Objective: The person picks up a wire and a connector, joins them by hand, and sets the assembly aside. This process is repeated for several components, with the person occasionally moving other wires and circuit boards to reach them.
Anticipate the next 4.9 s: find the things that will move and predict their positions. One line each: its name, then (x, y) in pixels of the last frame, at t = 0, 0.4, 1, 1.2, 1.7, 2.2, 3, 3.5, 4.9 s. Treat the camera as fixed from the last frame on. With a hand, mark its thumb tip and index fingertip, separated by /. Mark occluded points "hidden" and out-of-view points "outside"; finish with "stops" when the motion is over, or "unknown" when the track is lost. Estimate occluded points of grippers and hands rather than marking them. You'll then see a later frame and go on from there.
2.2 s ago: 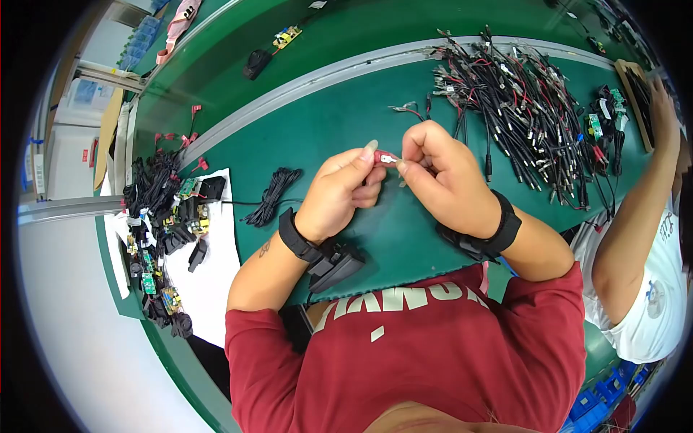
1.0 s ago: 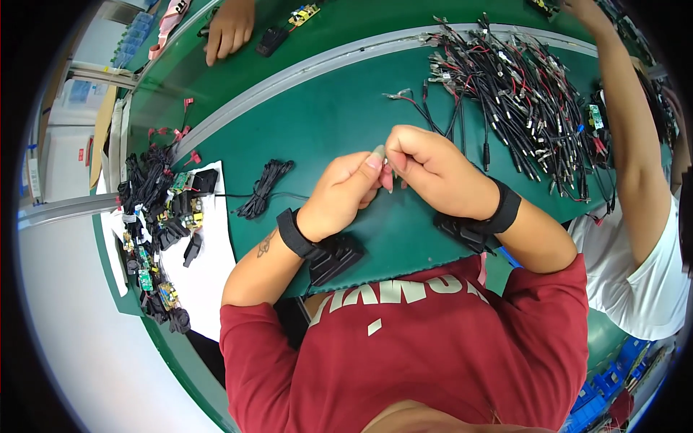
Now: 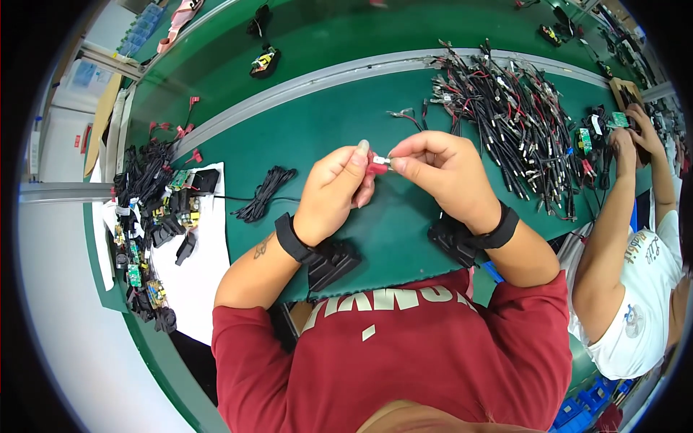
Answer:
coiled black cable with red connectors and circuit board: (265, 193) (266, 193) (263, 193) (263, 192) (267, 195) (272, 174) (297, 89) hidden outside
short black lead with metal terminals: (422, 161) (433, 170) (427, 178) (400, 175) (404, 180) (452, 178) (457, 8) hidden hidden
left hand: (357, 146)/(380, 167) (368, 153)/(381, 180) (372, 157)/(376, 183) (371, 155)/(373, 184) (375, 158)/(384, 177) (249, 187)/(234, 165) (118, 212)/(123, 217) (213, 199)/(222, 182) (168, 233)/(160, 234)
right hand: (398, 166)/(393, 156) (406, 166)/(402, 159) (408, 169)/(402, 163) (402, 168)/(402, 168) (399, 169)/(402, 174) (441, 161)/(442, 177) unknown

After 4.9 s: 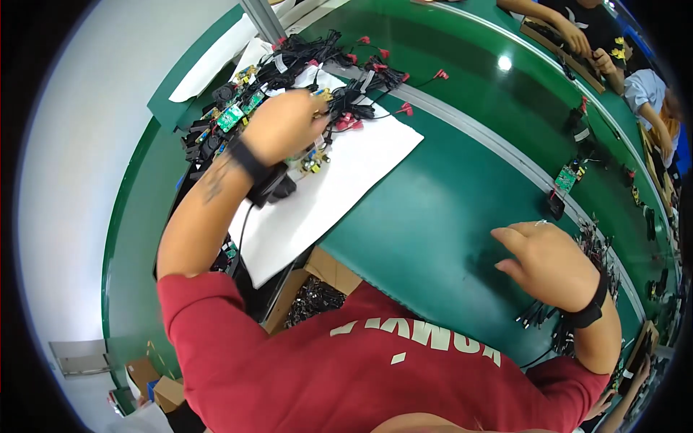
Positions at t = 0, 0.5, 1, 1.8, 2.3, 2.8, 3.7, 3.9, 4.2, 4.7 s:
coiled black cable with red connectors and circuit board: (344, 100) (366, 90) (441, 208) (482, 237) (465, 207) (453, 226) (432, 216) stops
short black lead with metal terminals: hidden hidden (546, 291) (557, 275) (562, 234) (528, 276) (533, 263) (534, 252) stops
left hand: (323, 129)/(311, 120) (378, 39)/(372, 28) (368, 195)/(375, 194) (490, 235)/(503, 228) (515, 238)/(525, 230) (521, 241)/(534, 228) (530, 224)/(531, 236) (529, 226)/(530, 236) (529, 227)/(529, 239) (525, 244)/(524, 254)
right hand: (510, 268)/(504, 236) (521, 296)/(523, 270) (552, 311)/(556, 299) (587, 235)/(587, 231) (573, 208)/(571, 203) (532, 243)/(534, 233) (531, 263)/(516, 277) (529, 261)/(521, 276) (529, 261)/(525, 279) (526, 280)/(528, 295)

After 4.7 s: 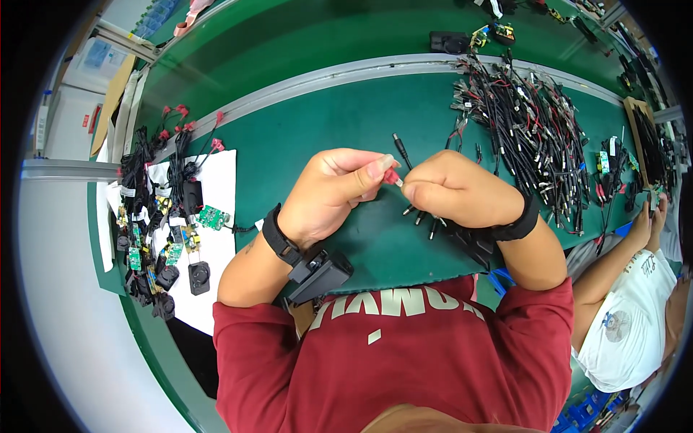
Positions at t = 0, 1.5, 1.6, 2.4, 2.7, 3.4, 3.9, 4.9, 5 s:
coiled black cable with red connectors and circuit board: (252, 227) (249, 230) (250, 230) (299, 196) (303, 196) (282, 228) (253, 243) (233, 113) (237, 45)
short black lead with metal terminals: (404, 155) (439, 187) (440, 188) (422, 212) (421, 215) (405, 155) (407, 174) outside outside
left hand: (376, 157)/(392, 164) (366, 133)/(384, 135) (365, 133)/(383, 134) (379, 152)/(393, 167) (381, 157)/(396, 171) (373, 149)/(391, 157) (376, 148)/(388, 163) (214, 136)/(207, 127) (169, 87)/(155, 71)
right hand: (410, 193)/(436, 202) (406, 157)/(393, 147) (404, 158)/(392, 148) (407, 172)/(414, 170) (409, 178)/(414, 175) (405, 157)/(405, 149) (410, 152)/(412, 154) outside outside

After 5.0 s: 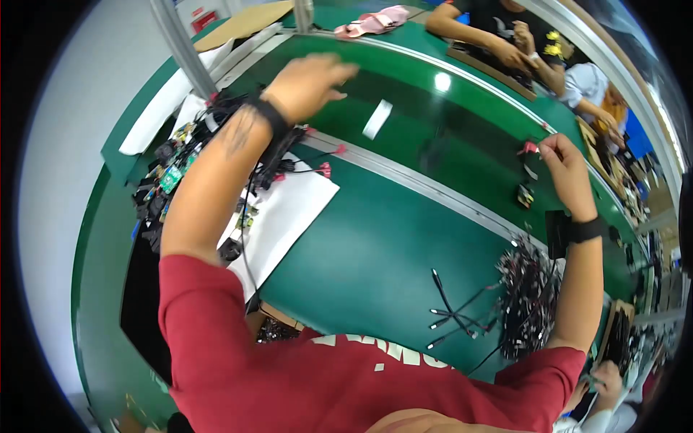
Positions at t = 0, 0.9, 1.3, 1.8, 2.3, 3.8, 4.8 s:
coiled black cable with red connectors and circuit board: (435, 146) (506, 147) stops
coiled black cable with red connectors and circuit board: hidden (360, 226) (430, 247) (429, 258) (356, 232) (359, 249) (375, 254)
short black lead with metal terminals: (445, 298) (452, 269) (472, 306) (423, 302) (464, 286) (457, 304) (496, 301)
left hand: (336, 93)/(339, 70) (406, 256)/(417, 255) (432, 251)/(457, 247) (440, 258)/(448, 260) (449, 246)/(453, 246) (455, 252)/(459, 256) (455, 258)/(458, 268)
right hand: (543, 148)/(542, 144) (455, 282)/(461, 276) (509, 312)/(521, 292) (435, 304)/(437, 302) (447, 264)/(449, 263) (463, 268)/(452, 277) (460, 269)/(458, 275)

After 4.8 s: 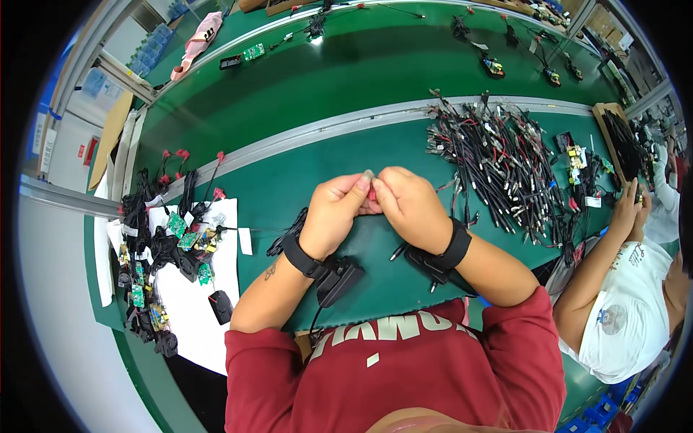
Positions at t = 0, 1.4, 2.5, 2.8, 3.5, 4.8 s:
short black lead with metal terminals: (444, 187) (438, 178) (417, 179) (397, 197) (434, 179) (443, 180)
left hand: (366, 178)/(381, 184) (375, 182)/(378, 191) (374, 185)/(381, 201) (369, 179)/(379, 196) (380, 189)/(385, 201) (374, 192)/(376, 207)
right hand: (379, 184)/(385, 191) (386, 187)/(397, 191) (383, 193)/(396, 204) (395, 187)/(393, 195) (393, 198)/(396, 201) (388, 193)/(391, 196)

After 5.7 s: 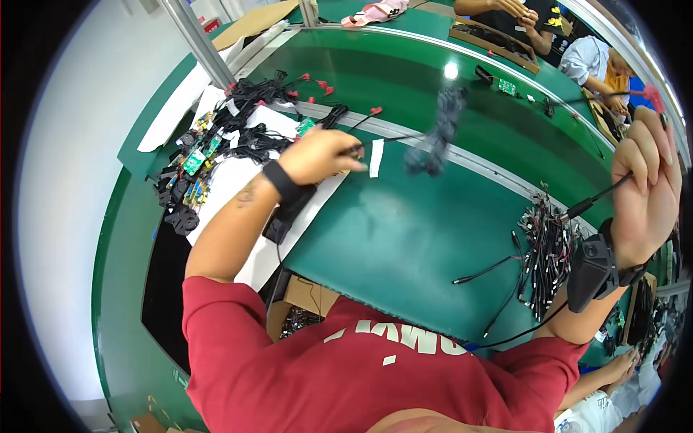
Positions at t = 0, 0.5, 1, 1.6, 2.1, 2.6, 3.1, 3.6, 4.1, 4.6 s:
coiled black cable with red connectors and circuit board: (439, 132) (381, 152) (416, 158) (442, 148) (452, 186) (484, 197) (498, 150) (508, 106) stops
short black lead with metal terminals: (606, 192) (559, 179) (541, 185) (579, 177) (588, 182) (634, 201) hidden hidden hidden hidden
coiled black cable with red connectors and circuit board: (265, 141) (316, 152) (352, 158) (352, 158) (352, 158) (352, 158) (410, 161) (397, 177) (391, 191) (420, 190)
short black lead with metal terminals: (493, 267) (493, 267) (493, 267) (493, 267) (493, 267) (493, 267) (493, 267) (477, 270) (450, 241) (516, 229)
left hand: (358, 169)/(355, 152) (294, 100)/(304, 98) (322, 164)/(324, 137) (307, 142)/(315, 140) (329, 219)/(340, 202) (300, 182)/(306, 173) (431, 181)/(423, 162) (485, 189)/(474, 179) (464, 187)/(462, 185) (489, 203)/(491, 197)
right hand: (665, 126)/(668, 146) (589, 110)/(584, 114) (555, 123)/(554, 134) (604, 122)/(593, 117) (586, 135)/(579, 138) (642, 157)/(632, 150) (551, 154)/(546, 141) (486, 283)/(481, 273) (461, 246)/(466, 237) (520, 218)/(515, 222)

